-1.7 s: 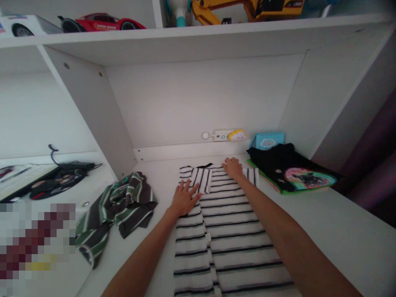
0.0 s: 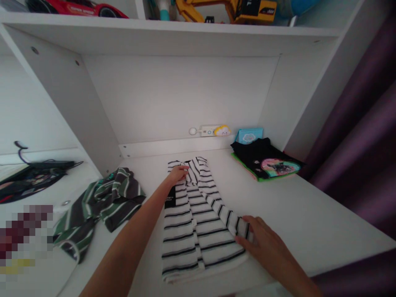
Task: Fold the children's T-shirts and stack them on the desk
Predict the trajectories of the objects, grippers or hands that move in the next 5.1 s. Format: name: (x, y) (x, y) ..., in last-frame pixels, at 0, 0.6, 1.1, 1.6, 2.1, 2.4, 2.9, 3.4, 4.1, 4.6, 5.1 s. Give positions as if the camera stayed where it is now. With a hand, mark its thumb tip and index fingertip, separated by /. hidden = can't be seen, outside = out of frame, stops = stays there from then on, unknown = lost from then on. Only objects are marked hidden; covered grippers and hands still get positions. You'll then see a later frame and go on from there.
white T-shirt with black stripes: (197, 213) (195, 213) (193, 212) (194, 206) (194, 203) (193, 204) (196, 209) (195, 210) (196, 212) (194, 211) (200, 237)
left hand: (189, 173)/(190, 169) (187, 174)/(188, 169) (200, 183)/(197, 174) (219, 224)/(216, 198) (218, 224)/(216, 198) (220, 227)/(217, 200) (180, 166)/(181, 168) (180, 164)/(178, 165) (192, 179)/(189, 170) outside/(188, 253) (166, 287)/(175, 276)
right hand: (239, 236)/(240, 223) (237, 246)/(225, 235) (227, 258)/(212, 237) (210, 160)/(206, 160) (203, 157)/(204, 157) (198, 166)/(199, 160) (197, 173)/(200, 166) (196, 173)/(200, 166) (194, 174)/(195, 167) (240, 294)/(221, 244) (260, 256)/(247, 249)

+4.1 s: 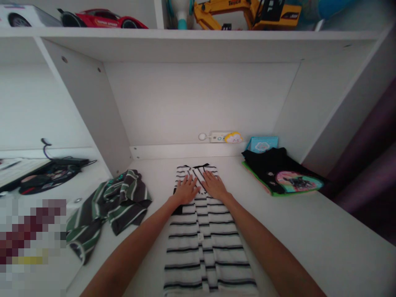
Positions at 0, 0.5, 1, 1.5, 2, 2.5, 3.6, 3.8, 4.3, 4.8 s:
white T-shirt with black stripes: (202, 221) (201, 223) (208, 257) (207, 217) (206, 217) (207, 177) (195, 225) (194, 224) (195, 220) (210, 201)
left hand: (199, 186)/(197, 176) outside/(193, 270) outside (183, 194)/(181, 195) (182, 193)/(178, 191) (179, 168)/(178, 160) (180, 193)/(181, 179) (176, 205)/(179, 192) (175, 195)/(173, 195) (188, 176)/(186, 171)
right hand: (202, 181)/(203, 173) outside/(230, 264) (278, 291)/(261, 278) (219, 188)/(219, 189) (218, 191)/(220, 186) (236, 167)/(237, 163) (206, 266)/(193, 248) (217, 206)/(212, 193) (215, 194)/(215, 190) (228, 174)/(228, 169)

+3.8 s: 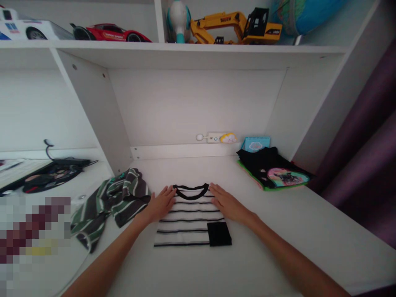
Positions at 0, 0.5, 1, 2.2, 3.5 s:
white T-shirt with black stripes: (192, 216) (193, 214) (207, 196) (214, 181) (272, 165)
left hand: (175, 199)/(178, 189) (174, 191)/(173, 191) (186, 173)/(185, 169) unknown
right hand: (213, 200)/(209, 188) (212, 190)/(212, 187) (223, 171)/(223, 167) (231, 181)/(232, 181) (255, 169)/(254, 167)

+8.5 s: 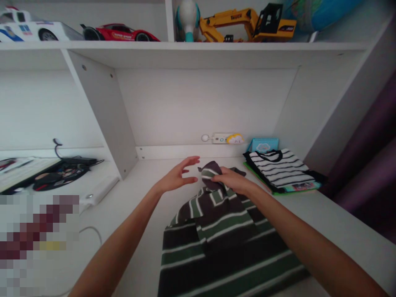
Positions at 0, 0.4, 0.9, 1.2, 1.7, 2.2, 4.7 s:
green and brown striped T-shirt: (223, 231) (240, 215) (237, 121) (241, 100) (220, 201) (210, 207) (229, 211)
left hand: (201, 185)/(205, 165) (207, 180)/(206, 178) (166, 70)/(159, 82) (117, 14)/(107, 50) (178, 132)/(172, 135) (195, 185)/(194, 176) (205, 179)/(201, 169)
right hand: (208, 180)/(205, 179) (229, 143)/(230, 146) (360, 25)/(357, 27) unknown

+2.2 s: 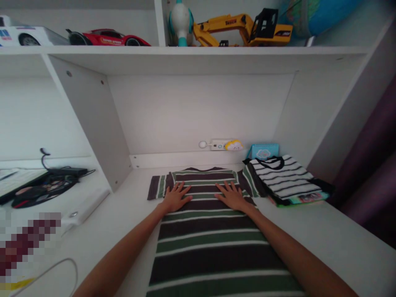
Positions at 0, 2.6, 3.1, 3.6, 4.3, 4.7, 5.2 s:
green and brown striped T-shirt: (210, 223) (232, 230) (227, 231) (215, 232) (216, 240) (208, 237) (209, 233)
left hand: (193, 198)/(193, 187) (204, 189)/(200, 178) (204, 192)/(204, 182) (197, 174)/(203, 180) (196, 179)/(197, 178) (191, 180)/(189, 176) (194, 191)/(193, 182)
right hand: (216, 195)/(217, 184) outside/(207, 294) (253, 193)/(254, 190) (210, 176)/(206, 171) (293, 293)/(281, 275) unknown

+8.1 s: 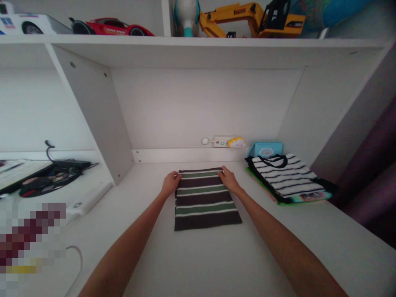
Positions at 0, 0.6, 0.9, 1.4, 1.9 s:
green and brown striped T-shirt: (205, 199) (202, 200) (205, 208) (211, 203) (211, 206)
left hand: (181, 177)/(180, 179) (182, 178)/(176, 178) (195, 175)/(197, 173) (183, 179)/(183, 175) (192, 196)/(190, 192)
right hand: (220, 173)/(219, 172) (195, 189)/(198, 180) (186, 184)/(187, 174) (231, 178)/(232, 174) (225, 200)/(230, 198)

